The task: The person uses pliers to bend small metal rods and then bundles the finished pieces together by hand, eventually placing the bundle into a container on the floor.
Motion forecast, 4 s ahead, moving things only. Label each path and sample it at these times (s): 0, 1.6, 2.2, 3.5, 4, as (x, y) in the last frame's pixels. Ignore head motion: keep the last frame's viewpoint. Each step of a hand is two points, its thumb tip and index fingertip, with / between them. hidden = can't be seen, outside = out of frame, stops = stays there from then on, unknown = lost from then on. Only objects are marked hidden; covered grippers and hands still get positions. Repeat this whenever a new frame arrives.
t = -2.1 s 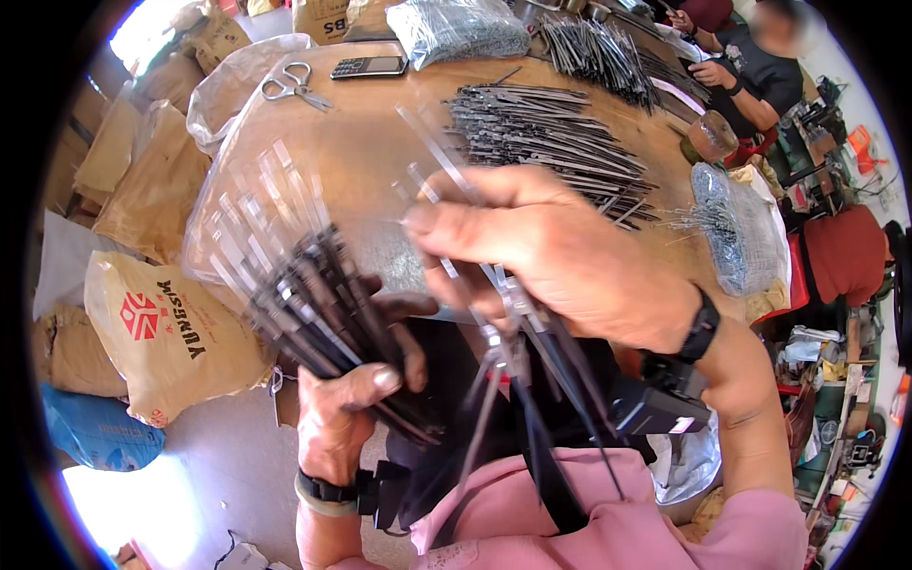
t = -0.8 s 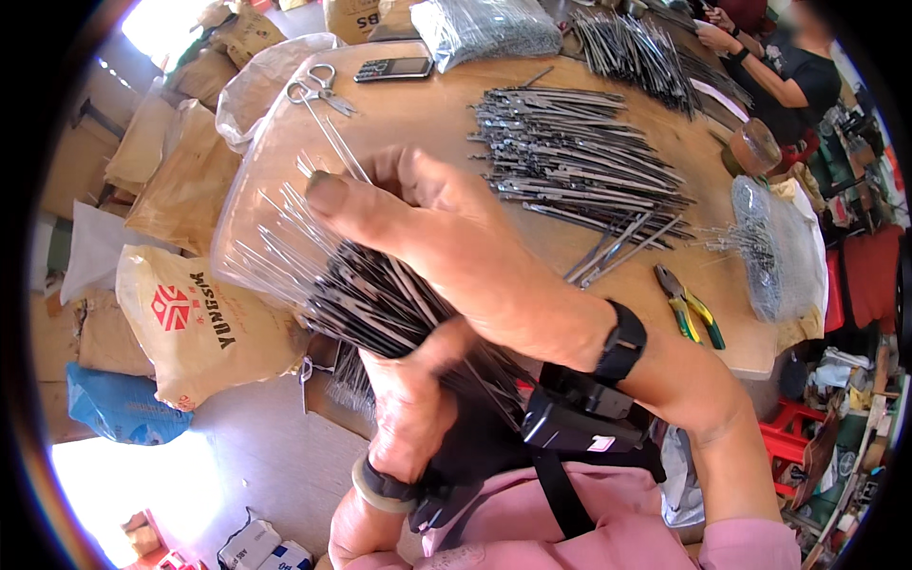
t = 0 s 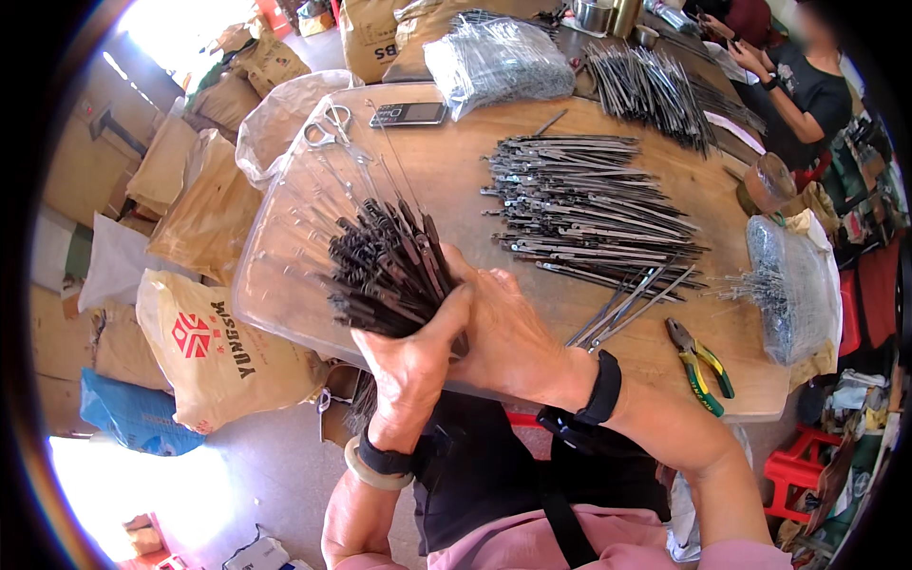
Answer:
bundle of dark metal ribs with wires: (399, 278) (419, 498) (381, 532) (372, 483) (329, 444)
left hand: (470, 299)/(444, 263) (425, 515)/(394, 443) (395, 544)/(407, 519) (389, 503)/(392, 476) (351, 462)/(343, 436)
right hand: (444, 357)/(435, 253) (438, 485)/(425, 475) (372, 494)/(338, 489) (363, 487)/(323, 486) (363, 522)/(364, 434)

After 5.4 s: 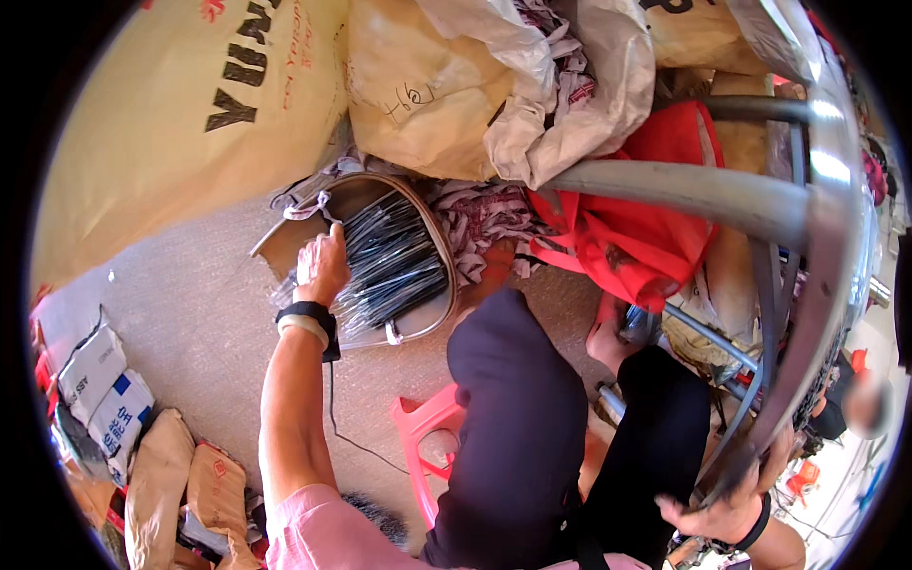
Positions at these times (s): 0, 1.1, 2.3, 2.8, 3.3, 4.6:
left hand: (334, 256)/(335, 239) (351, 242)/(358, 200) (309, 212)/(304, 209) (311, 212)/(296, 224) (309, 206)/(305, 224) (445, 437)/(435, 401)
right hand: (670, 498)/(756, 457) (686, 507)/(691, 489) (681, 517)/(684, 503) (681, 510)/(689, 497) (684, 506)/(697, 493) (690, 505)/(749, 484)

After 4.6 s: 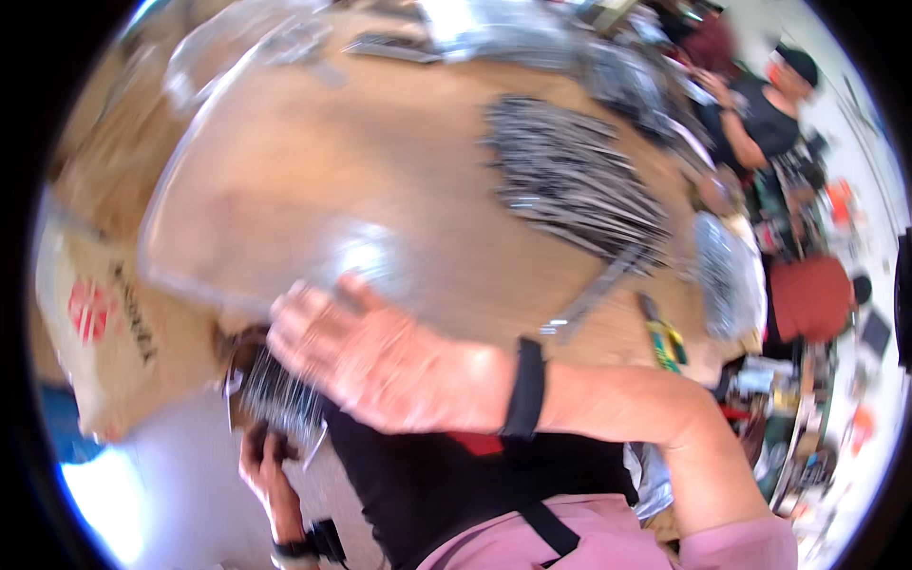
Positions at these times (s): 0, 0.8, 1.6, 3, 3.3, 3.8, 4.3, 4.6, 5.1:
yellow and green pliers: (660, 333) (660, 333) (660, 333) (660, 333) (660, 333) (654, 334) (663, 351) (643, 397) (600, 389)
hinged dark metal rib: hidden (536, 267) (487, 325) (512, 377) (521, 374) (539, 395) (565, 370) (598, 386) (542, 367)
thin silver wire: hidden hidden (715, 387) (610, 393) (585, 419) (590, 390) (611, 364) (628, 369) hidden
left hand: (272, 435)/(266, 422) (525, 292)/(528, 286) (543, 411)/(542, 396) (566, 433)/(565, 426) (556, 425)/(566, 402) (587, 398)/(587, 407) (610, 378)/(611, 382) (621, 391)/(621, 385) (574, 374)/(579, 371)
right hand: (341, 385)/(286, 335) (700, 314)/(704, 314) (724, 380)/(719, 379) (628, 383)/(639, 376) (624, 392)/(632, 384) (644, 377)/(669, 341) (658, 396)/(665, 383) (645, 430)/(646, 410) (614, 428)/(621, 398)

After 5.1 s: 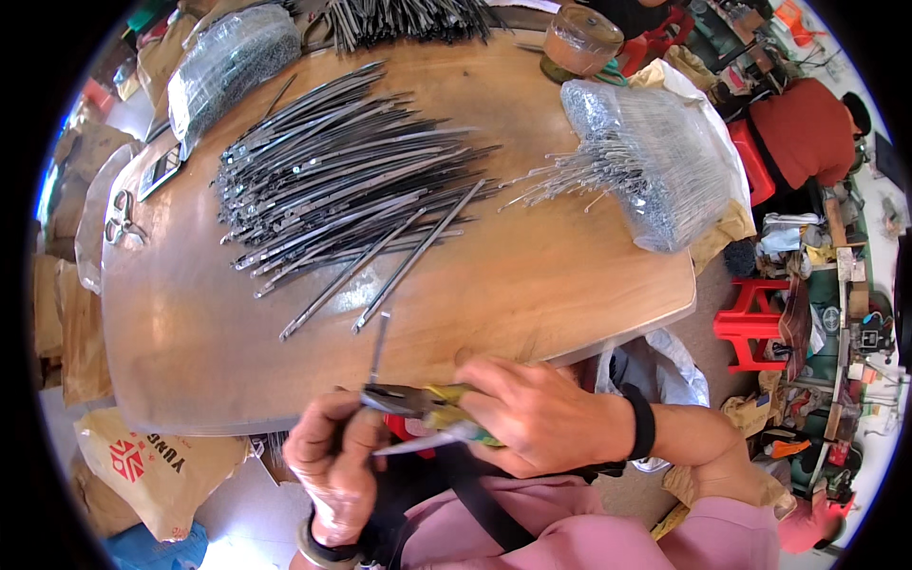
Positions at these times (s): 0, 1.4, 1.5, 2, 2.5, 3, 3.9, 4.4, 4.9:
yellow and green pliers: (432, 409) (682, 302) (663, 320) (597, 304) (607, 297) (443, 390) (507, 406) (424, 429) (541, 212)
hinged dark metal rib: (373, 392) (206, 377) stops
hinged dark metal rib: (352, 272) (294, 368) (325, 374) (341, 396) (348, 389) (393, 400) (432, 417) (364, 411) (262, 328)
thin silver wire: hidden hidden hidden (503, 411) (495, 401) (443, 437) (439, 393) hidden hidden
left hand: (368, 411)/(368, 408) (311, 464)/(329, 391) (353, 477)/(374, 415) (409, 448)/(407, 432) (423, 452)/(423, 440) (429, 474)/(433, 465) (425, 437)/(431, 431) (365, 436)/(355, 434) (287, 375)/(265, 331)
right hand: (475, 447)/(476, 408) (665, 345)/(660, 333) (671, 360)/(661, 356) (607, 361)/(594, 355) (575, 361)/(576, 339) (508, 400)/(488, 381) (529, 440)/(519, 405) (470, 465)/(463, 429) (589, 243)/(582, 220)

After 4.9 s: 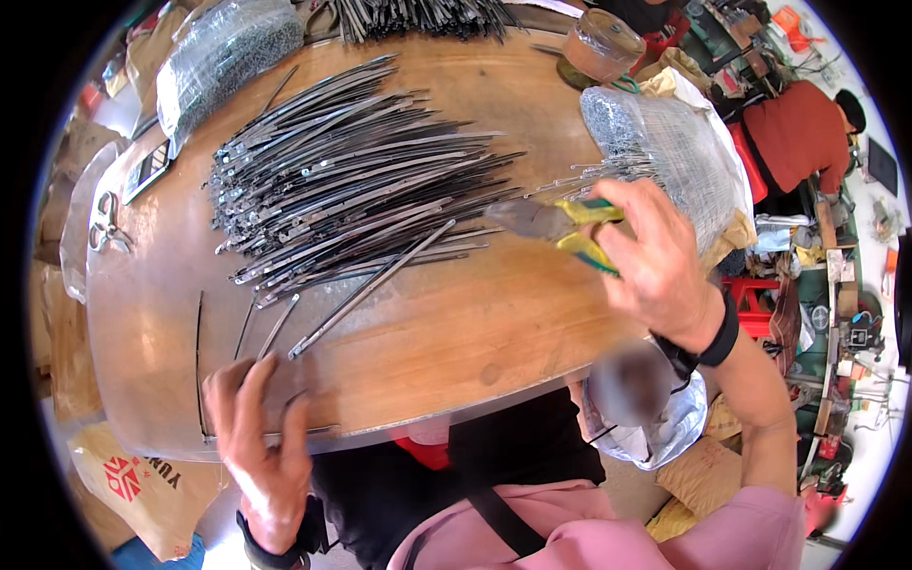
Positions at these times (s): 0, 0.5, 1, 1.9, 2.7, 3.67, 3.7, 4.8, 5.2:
yellow and green pliers: (567, 225) (814, 272) (683, 317) (637, 322) (479, 418) (523, 442) (520, 442) (508, 428) (533, 394)
hinged dark metal rib: (261, 349) (245, 369) (245, 369) (245, 369) (245, 369) (245, 369) (245, 369) (245, 369) (247, 350)
hinged dark metal rib: (370, 288) (335, 297) (298, 425) (368, 411) (412, 447) (458, 434) (457, 432) (310, 472) (241, 361)
thin silver wire: hidden hidden hidden (514, 422) (446, 478) (463, 415) (461, 412) hidden hidden
left hand: (293, 400)/(267, 354) (267, 372)/(266, 356) (334, 524)/(333, 442) (436, 468)/(434, 461) (428, 493)/(445, 455) (454, 454)/(440, 447) (453, 454)/(438, 449) (284, 463)/(269, 456) (239, 410)/(208, 371)
right hand: (609, 255)/(606, 234) (768, 272)/(775, 258) (677, 352)/(673, 343) (596, 386)/(594, 369) (530, 430)/(521, 412) (549, 472)/(540, 444) (546, 473)/(539, 446) (514, 476)/(509, 435) (509, 444)/(522, 416)

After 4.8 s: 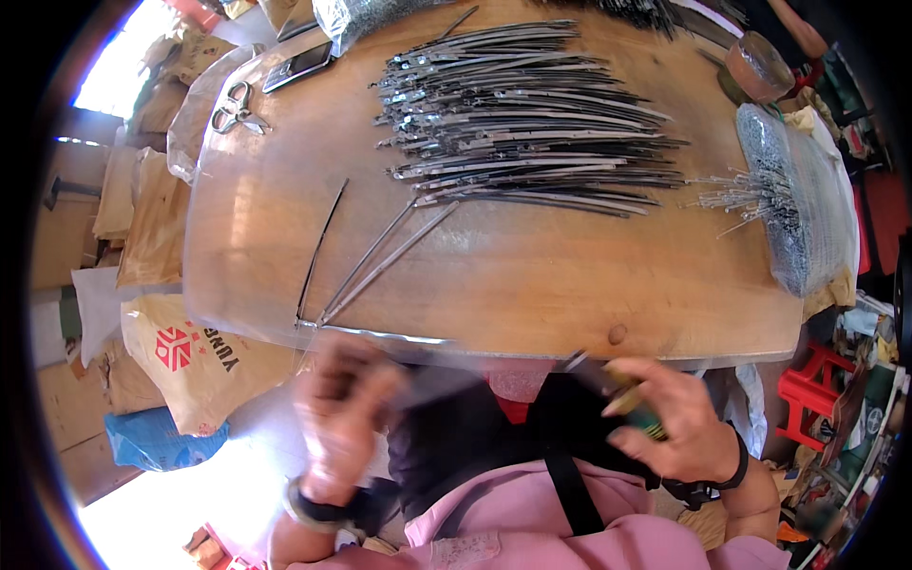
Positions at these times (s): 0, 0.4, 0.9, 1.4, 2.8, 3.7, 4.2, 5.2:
yellow and green pliers: (621, 393) (655, 366) (624, 369) (693, 228) (780, 321) (589, 408) (674, 390) (552, 389)
hinged dark metal rib: (305, 292) (305, 292) (355, 297) (296, 259) stops
hinged dark metal rib: (378, 259) (385, 245) (349, 269) (301, 252) stops
hinged dark metal rib: (413, 382) (371, 257) (343, 274) (303, 256) stops
hinged dark metal rib: hidden (517, 201) (517, 201) (501, 206) (451, 360) (507, 432) (557, 393) (473, 347)
thin silver wire: hidden hidden hidden hidden (636, 392) (552, 451) (590, 377) (504, 331)
left hand: (386, 366)/(371, 355) (349, 304)/(330, 257) (324, 316)/(315, 280) (435, 252)/(440, 220) (540, 416)/(535, 405) (541, 430)/(564, 404) (573, 406)/(578, 411) (499, 372)/(480, 375)
right hand: (610, 442)/(620, 401) (620, 407)/(636, 386) (609, 413)/(615, 377) (730, 262)/(732, 240) (739, 371)/(735, 351) (638, 418)/(638, 402) (657, 426)/(668, 392) (587, 430)/(595, 400)

